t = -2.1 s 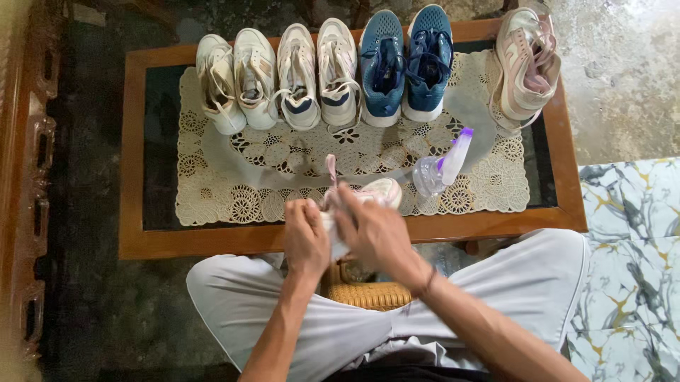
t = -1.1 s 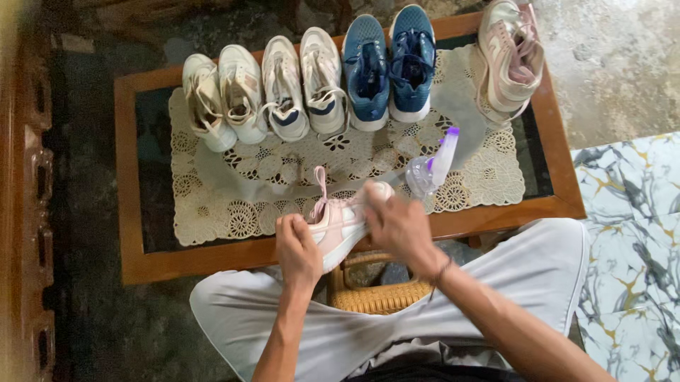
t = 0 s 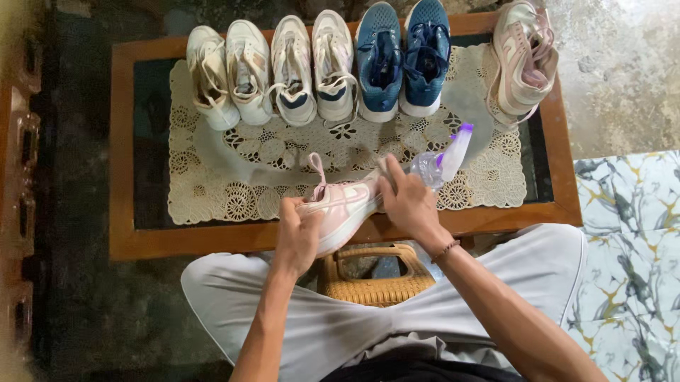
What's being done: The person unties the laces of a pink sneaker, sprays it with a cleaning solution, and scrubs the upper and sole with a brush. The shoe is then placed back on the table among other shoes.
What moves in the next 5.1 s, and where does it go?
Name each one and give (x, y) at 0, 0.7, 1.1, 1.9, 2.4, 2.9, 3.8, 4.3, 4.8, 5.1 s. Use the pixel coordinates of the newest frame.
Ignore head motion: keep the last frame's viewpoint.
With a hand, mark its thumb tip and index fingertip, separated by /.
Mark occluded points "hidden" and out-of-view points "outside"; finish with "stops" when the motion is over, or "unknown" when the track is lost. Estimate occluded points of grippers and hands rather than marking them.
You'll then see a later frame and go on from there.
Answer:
pink and white sneaker: (344, 210) (358, 199) (354, 206) (358, 230) (357, 230) (362, 226) (358, 224) (361, 211) (362, 204) (361, 201)
small gray scrubbing brush: (387, 173) (343, 230) (345, 223) (374, 189) (369, 188) (368, 189) (355, 194) (361, 218) (355, 210) (355, 212)
left hand: (317, 209)/(308, 206) (327, 201)/(318, 205) (317, 203)/(318, 217) (329, 213)/(336, 228) (328, 213)/(337, 228) (335, 213)/(342, 227) (333, 215)/(337, 226) (343, 230)/(346, 226) (339, 224)/(343, 219) (337, 221)/(340, 215)
right hand: (377, 179)/(386, 154) (347, 246)/(346, 207) (350, 242)/(351, 211) (369, 196)/(373, 169) (361, 196)/(367, 170) (366, 196)/(367, 176) (356, 207)/(357, 186) (358, 233)/(364, 198) (361, 225)/(363, 186) (353, 247)/(351, 206)

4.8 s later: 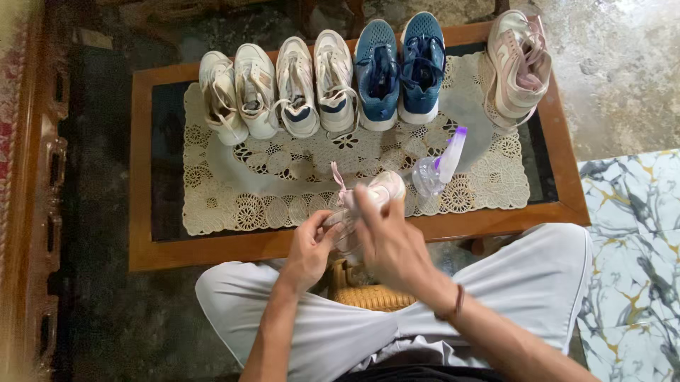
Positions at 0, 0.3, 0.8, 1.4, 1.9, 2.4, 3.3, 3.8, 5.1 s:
pink and white sneaker: (363, 207) (362, 204) (363, 209) (363, 202) (360, 213) (358, 216) (356, 220) (365, 226) (359, 219)
small gray scrubbing brush: (356, 212) (356, 215) (355, 219) (353, 225) (361, 227) (377, 212) (366, 220) (376, 222) (353, 219)
left hand: (341, 227)/(345, 223) (339, 225)/(343, 219) (336, 222)/(339, 217) (326, 220)/(330, 217) (328, 216)/(328, 225) (329, 216)/(327, 225) (331, 220)/(325, 228) (348, 233)/(337, 237) (331, 225)/(328, 231)
right hand: (362, 227)/(363, 190) (355, 248)/(352, 209) (360, 237)/(359, 198) (356, 239)/(357, 198) (361, 237)/(362, 200) (374, 221)/(376, 192) (366, 233)/(369, 198) (374, 231)/(382, 199) (355, 236)/(358, 206)

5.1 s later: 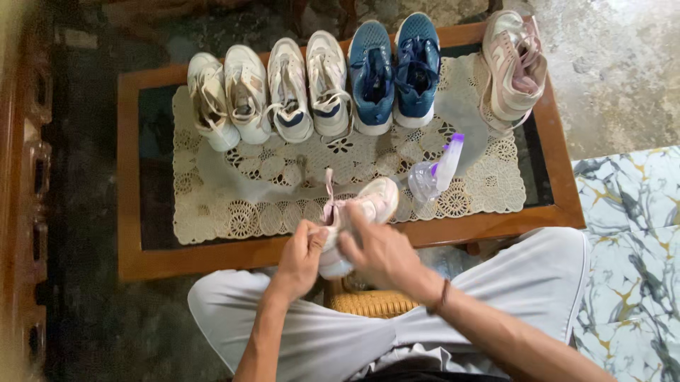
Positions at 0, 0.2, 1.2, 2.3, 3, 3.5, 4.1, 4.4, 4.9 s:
small gray scrubbing brush: (347, 223) (356, 218) hidden (385, 188) (379, 201) (375, 210) (382, 184) (357, 230) (344, 241)
left hand: (325, 230)/(322, 236) (327, 231)/(324, 238) (315, 222)/(314, 235) (316, 218)/(313, 231) (329, 227)/(323, 236) (342, 230)/(331, 236) (336, 226)/(327, 235) (331, 221)/(325, 231) (319, 216)/(316, 228)
right hand: (349, 241)/(353, 209) (355, 226)/(362, 193) (349, 227)/(352, 195) (375, 200)/(390, 172) (359, 226)/(372, 194) (369, 221)/(383, 191) (381, 194)/(390, 175) (360, 243)/(367, 208) (343, 255)/(352, 209)

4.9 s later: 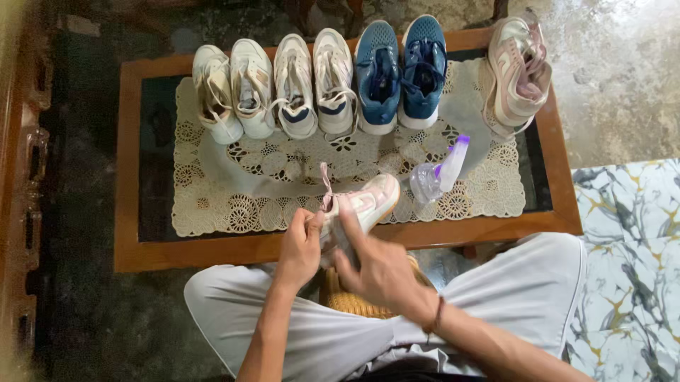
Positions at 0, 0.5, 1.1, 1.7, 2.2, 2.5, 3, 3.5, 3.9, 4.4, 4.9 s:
pink and white sneaker: (357, 210) (349, 212) (346, 212) (347, 213) (342, 217) (343, 216) (340, 222) (359, 240) (350, 240) (343, 217) (329, 222)
small gray scrubbing brush: (343, 238) (357, 222) (387, 185) (374, 188) (381, 183) (390, 184) (396, 185) (400, 197) (379, 189) (363, 186) (337, 221)
left hand: (319, 212)/(315, 224) (307, 211)/(308, 224) (310, 202)/(308, 218) (315, 205)/(311, 219) (305, 216)/(304, 227) (305, 216)/(300, 228) (311, 231)/(294, 233) (365, 235)/(342, 195) (363, 216)/(344, 198) (343, 216)/(322, 189) (318, 210)/(325, 198)
right hand: (342, 252)/(352, 206) (354, 234)/(360, 196) (380, 197)/(394, 171) (370, 203)/(382, 172) (362, 206)/(371, 175) (381, 201)/(390, 174) (388, 191)/(406, 167) (396, 190)/(406, 181) (381, 190)/(386, 174) (362, 206)/(374, 168) (342, 230)/(346, 187)

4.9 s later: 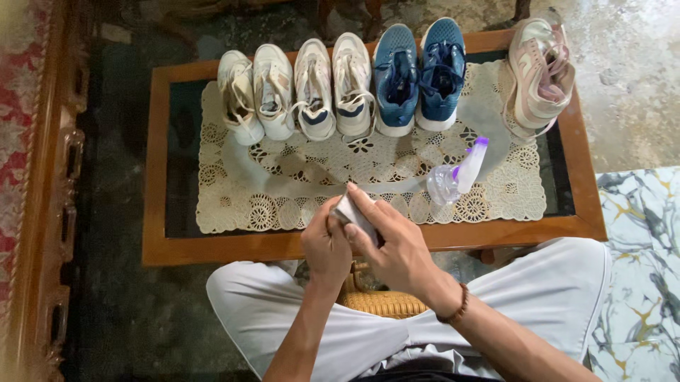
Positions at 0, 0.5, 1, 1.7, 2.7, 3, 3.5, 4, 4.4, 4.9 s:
pink and white sneaker: (345, 221) (350, 230) (349, 230) (340, 220) (337, 198) (341, 195) (357, 181) (354, 179) (348, 182) (350, 184)
small gray scrubbing brush: (355, 218) (369, 217) (360, 216) (370, 199) (396, 176) (403, 189) stops
clear spray bottle with purple nozzle: (453, 178) (453, 178) (453, 178) (453, 178) (453, 178) (453, 178) (435, 206) (387, 245) (415, 225) (451, 205)
left hand: (335, 208)/(341, 197) (330, 226)/(337, 212) (322, 233)/(328, 219) (315, 214)/(292, 197) (308, 204)/(281, 201) (328, 212)/(288, 197) (346, 204)/(304, 195) (333, 200)/(299, 193) (322, 201)/(292, 196) (321, 205)/(292, 199)
right hand: (358, 228)/(363, 186) (371, 228)/(373, 199) (357, 234)/(360, 199) (371, 204)/(379, 186) (404, 212)/(416, 204) (436, 207)/(461, 200) (420, 201)/(421, 178) (382, 251)/(385, 233) (404, 231)/(411, 216) (431, 203)/(429, 189)

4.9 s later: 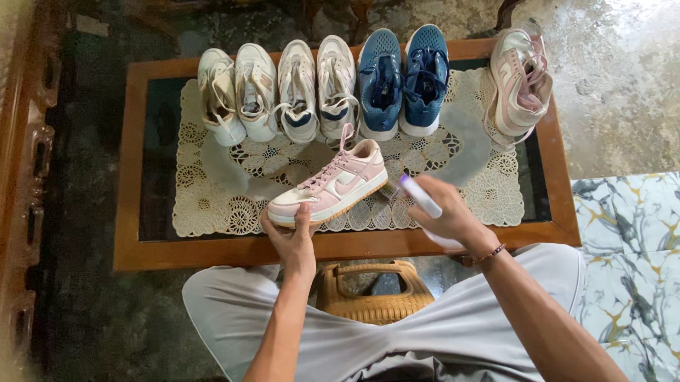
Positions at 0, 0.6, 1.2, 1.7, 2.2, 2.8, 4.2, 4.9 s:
pink and white sneaker: (333, 187) (334, 183) (317, 189) (319, 203) (325, 207) (332, 202) (332, 209) (332, 201)
small gray scrubbing brush: (389, 190) (389, 190) (376, 177) (360, 186) (353, 172) (321, 222) (342, 201) (332, 237)
clear spray bottle with purple nozzle: (429, 209) (434, 175) stops
left hand: (302, 207)/(274, 201) (307, 205)/(272, 202) (295, 212)/(261, 209) (303, 222)/(273, 219) (309, 227)/(284, 225) (302, 229)/(285, 218) (296, 237)/(291, 219) (280, 227)/(287, 218)
right hand: (412, 206)/(411, 193) (408, 193)/(454, 169) (378, 198)/(396, 175) (367, 188)/(374, 171) (353, 185)/(355, 167) (332, 236)/(325, 209) (343, 220)/(335, 187) (339, 245)/(338, 215)

